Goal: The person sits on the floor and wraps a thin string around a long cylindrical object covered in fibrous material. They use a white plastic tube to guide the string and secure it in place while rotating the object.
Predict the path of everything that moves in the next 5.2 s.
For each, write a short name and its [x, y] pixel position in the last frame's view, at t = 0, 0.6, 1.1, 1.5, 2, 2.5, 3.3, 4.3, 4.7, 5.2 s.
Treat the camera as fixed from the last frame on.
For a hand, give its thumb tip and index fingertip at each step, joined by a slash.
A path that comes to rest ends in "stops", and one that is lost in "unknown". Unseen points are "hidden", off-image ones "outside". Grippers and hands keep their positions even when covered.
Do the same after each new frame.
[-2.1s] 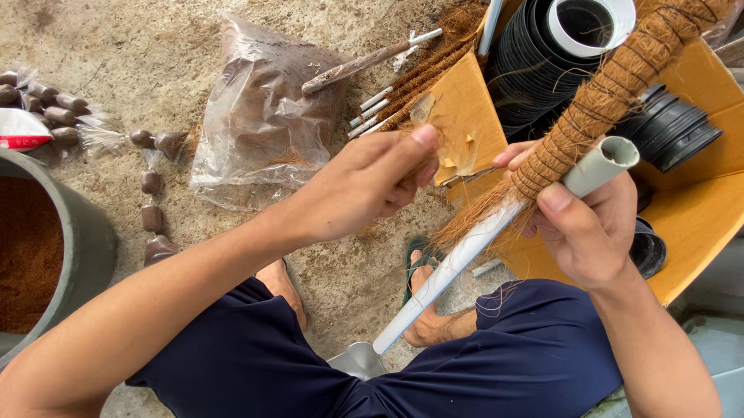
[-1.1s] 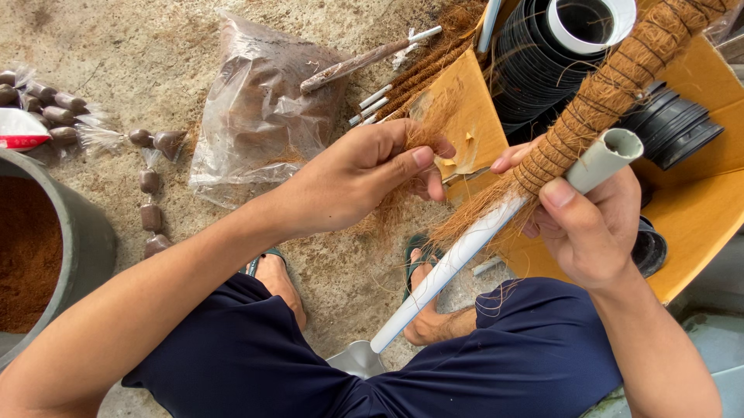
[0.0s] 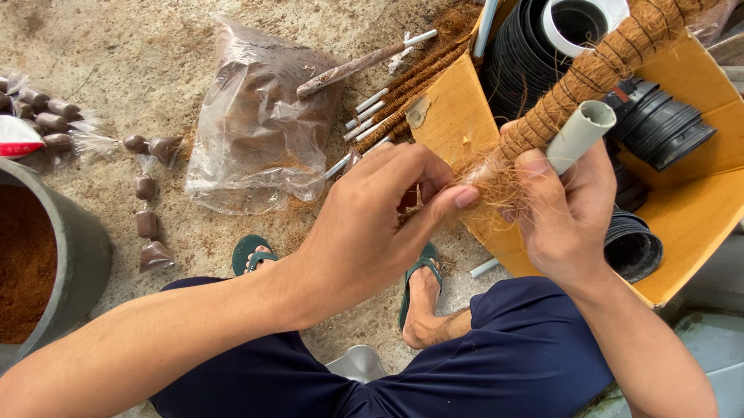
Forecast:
coir-wrapped white pipe pole: [532, 131] [541, 147] [539, 161] [549, 170] [544, 168] [538, 149] [520, 137] [521, 139] [523, 145] [526, 160]
short plastic tube with black string: [575, 139] [593, 158] [598, 172] [622, 193] [631, 185] [613, 156] [561, 126] [549, 140] [561, 150] [580, 171]
loose tuft of brown coconut fiber: [486, 183] [472, 191] [484, 192] [466, 184] [492, 191] [489, 188] [451, 174] [463, 181] [451, 175] [459, 180]
left hand: [475, 202]/[447, 192] [468, 190]/[457, 169] [481, 218]/[479, 188] [474, 203]/[464, 153] [471, 201]/[486, 175] [463, 189]/[486, 158] [387, 237]/[417, 219] [473, 213]/[446, 195] [473, 194]/[454, 151] [475, 196]/[467, 111]
right hand: [530, 163]/[528, 132] [538, 175]/[523, 151] [541, 188]/[524, 151] [536, 197]/[548, 162] [540, 185]/[558, 158] [534, 160]/[544, 145] [503, 141]/[507, 142] [494, 149]/[496, 144] [501, 156]/[501, 139] [498, 178]/[522, 150]

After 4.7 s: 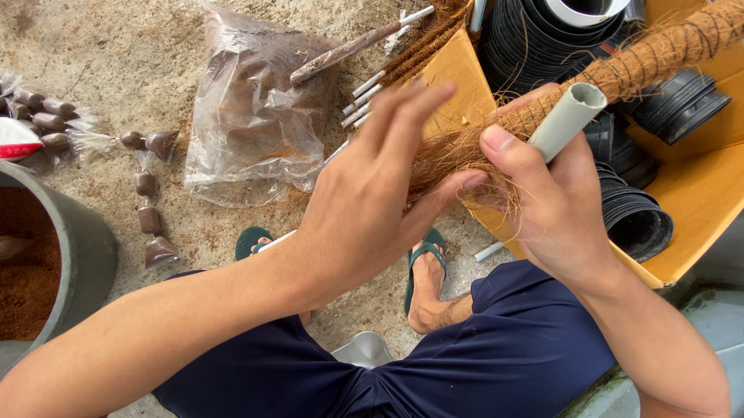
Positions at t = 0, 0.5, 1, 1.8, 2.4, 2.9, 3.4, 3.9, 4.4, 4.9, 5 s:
coir-wrapped white pipe pole: [523, 122] [526, 138] [520, 123] [521, 146] [507, 126] [505, 126] [508, 124] [517, 142] [513, 134] [332, 20] [403, 40]
short plastic tube with black string: [563, 125] [583, 146] [602, 114] [604, 173] [547, 275] [597, 223] [611, 218] [593, 184] [588, 174] [654, 143] [632, 149]
loose tuft of brown coconut fiber: [448, 157] [456, 162] [477, 150] hidden hidden hidden hidden hidden hidden hidden hidden
left hand: [471, 176]/[449, 131] [473, 177]/[460, 87] [455, 169]/[451, 104] [437, 155]/[468, 119] [452, 163]/[446, 98] [452, 195]/[441, 129] [452, 185]/[452, 105] [444, 196]/[432, 96] [440, 204]/[437, 167] [320, 64]/[356, 103] [357, 128]/[374, 142]
right hand: [500, 134]/[499, 118] [497, 158]/[522, 128] [547, 131]/[558, 88] [504, 170]/[543, 161] [465, 234]/[507, 221] [493, 190]/[536, 197] [498, 193]/[541, 197] [484, 192]/[478, 139] [505, 197]/[494, 169] [576, 144]/[549, 129] [561, 156]/[532, 138]

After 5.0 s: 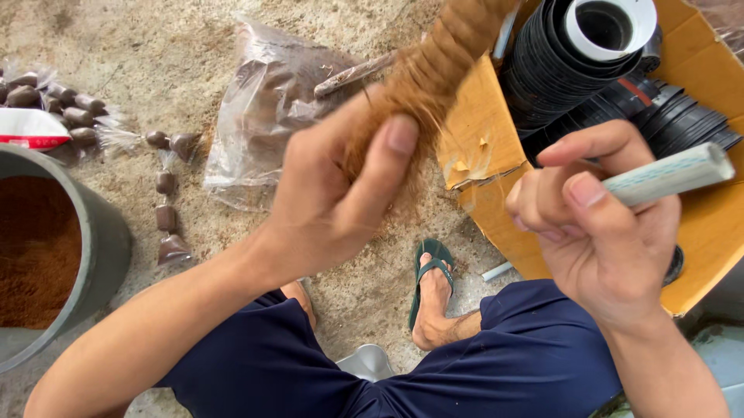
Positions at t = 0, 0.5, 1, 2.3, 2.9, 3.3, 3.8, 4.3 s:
coir-wrapped white pipe pole: [439, 64] [473, 104] [504, 150] [477, 145] [449, 155] [429, 138] [447, 160] [463, 165]
short plastic tube with black string: [654, 180] [629, 171] [600, 185] [524, 243] [437, 295] [412, 296] [458, 176] [543, 220]
left hand: [390, 143]/[402, 157] [426, 169]/[429, 165] [441, 203]/[431, 183] [407, 192]/[397, 170] [393, 200]/[375, 177] [381, 168]/[353, 146] [393, 165]/[375, 157] [392, 164]/[390, 153]
right hand: [585, 182]/[556, 163] [693, 161]/[547, 154] [624, 165]/[563, 179] [499, 243]/[504, 246] [444, 296]/[446, 277] [401, 285]/[405, 278] [424, 159]/[439, 152] [500, 169]/[509, 176]

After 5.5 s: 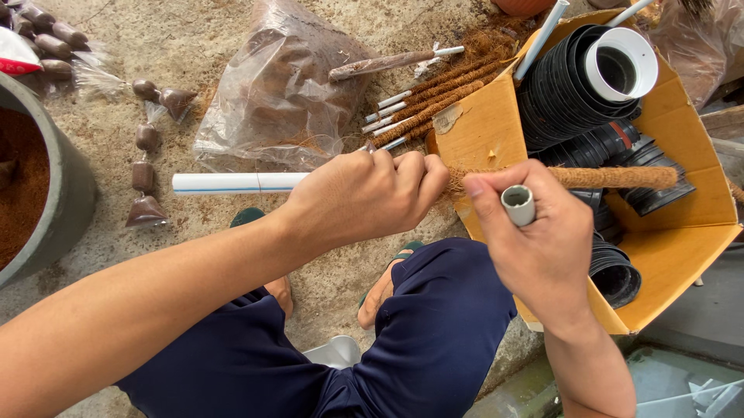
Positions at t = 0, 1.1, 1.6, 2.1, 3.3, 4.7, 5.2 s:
coir-wrapped white pipe pole: [482, 180] [490, 172] [499, 168] [501, 159] [450, 95] [510, 235] [519, 257]
short plastic tube with black string: [518, 206] [523, 243] [535, 221] [526, 206] [518, 213] [593, 410] hidden
left hand: [407, 166]/[405, 157] [435, 195]/[485, 173] [456, 209]/[468, 157] [456, 196]/[442, 129] [418, 127]/[414, 165] [427, 192]/[409, 193] [431, 211]/[405, 201]
right hand: [474, 185]/[480, 188] [480, 198]/[495, 207] [487, 189]/[503, 199] [479, 183]/[482, 186] [597, 161]/[490, 193] [570, 410]/[562, 361] outside/[712, 393]

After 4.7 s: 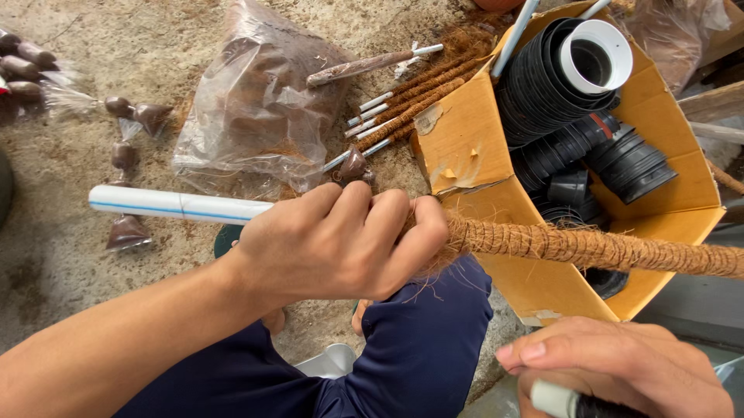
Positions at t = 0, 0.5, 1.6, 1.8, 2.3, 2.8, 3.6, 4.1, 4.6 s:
coir-wrapped white pipe pole: [494, 238] [503, 261] [409, 82] [321, 45] [305, 52] [409, 110] [474, 139] [469, 127] [474, 131]
short plastic tube with black string: [587, 406] hidden hidden hidden hidden [578, 121] [505, 95] [519, 179] [503, 179]
left hand: [408, 199]/[391, 201] [413, 220]/[386, 210] [388, 99]/[370, 133] [311, 50]/[318, 99] [285, 48]/[301, 106] [391, 123]/[390, 157] [451, 154]/[421, 186] [451, 143]/[435, 176] [451, 148]/[420, 193]
right hand: [565, 408]/[555, 358] outside/[700, 387] unknown

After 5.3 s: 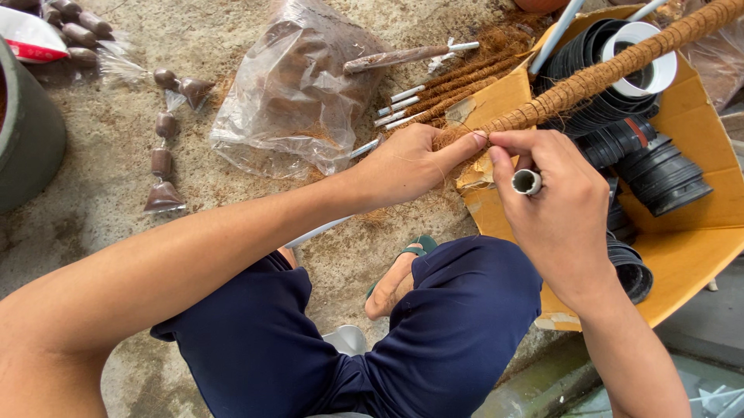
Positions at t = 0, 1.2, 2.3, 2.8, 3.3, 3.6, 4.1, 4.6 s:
coir-wrapped white pipe pole: [505, 125] [510, 144] [513, 123] [517, 119] [518, 120] [518, 117] [517, 117] [513, 111]
short plastic tube with black string: [525, 182] [546, 167] [574, 201] [581, 190] [563, 199] [565, 201] [517, 217] [534, 226]
left hand: [483, 138]/[441, 184] [491, 167]/[448, 179] [494, 134]/[477, 169] [494, 139]/[474, 164] [495, 140]/[478, 163] [496, 135]/[474, 166] [494, 134]/[487, 162] [492, 127]/[488, 150]
right hand: [495, 155]/[499, 137] [493, 161]/[501, 143] [518, 156]/[523, 153] [514, 160]/[516, 143] [513, 160]/[523, 145] [510, 155]/[521, 150] [501, 154]/[510, 142] [520, 150]/[554, 122]

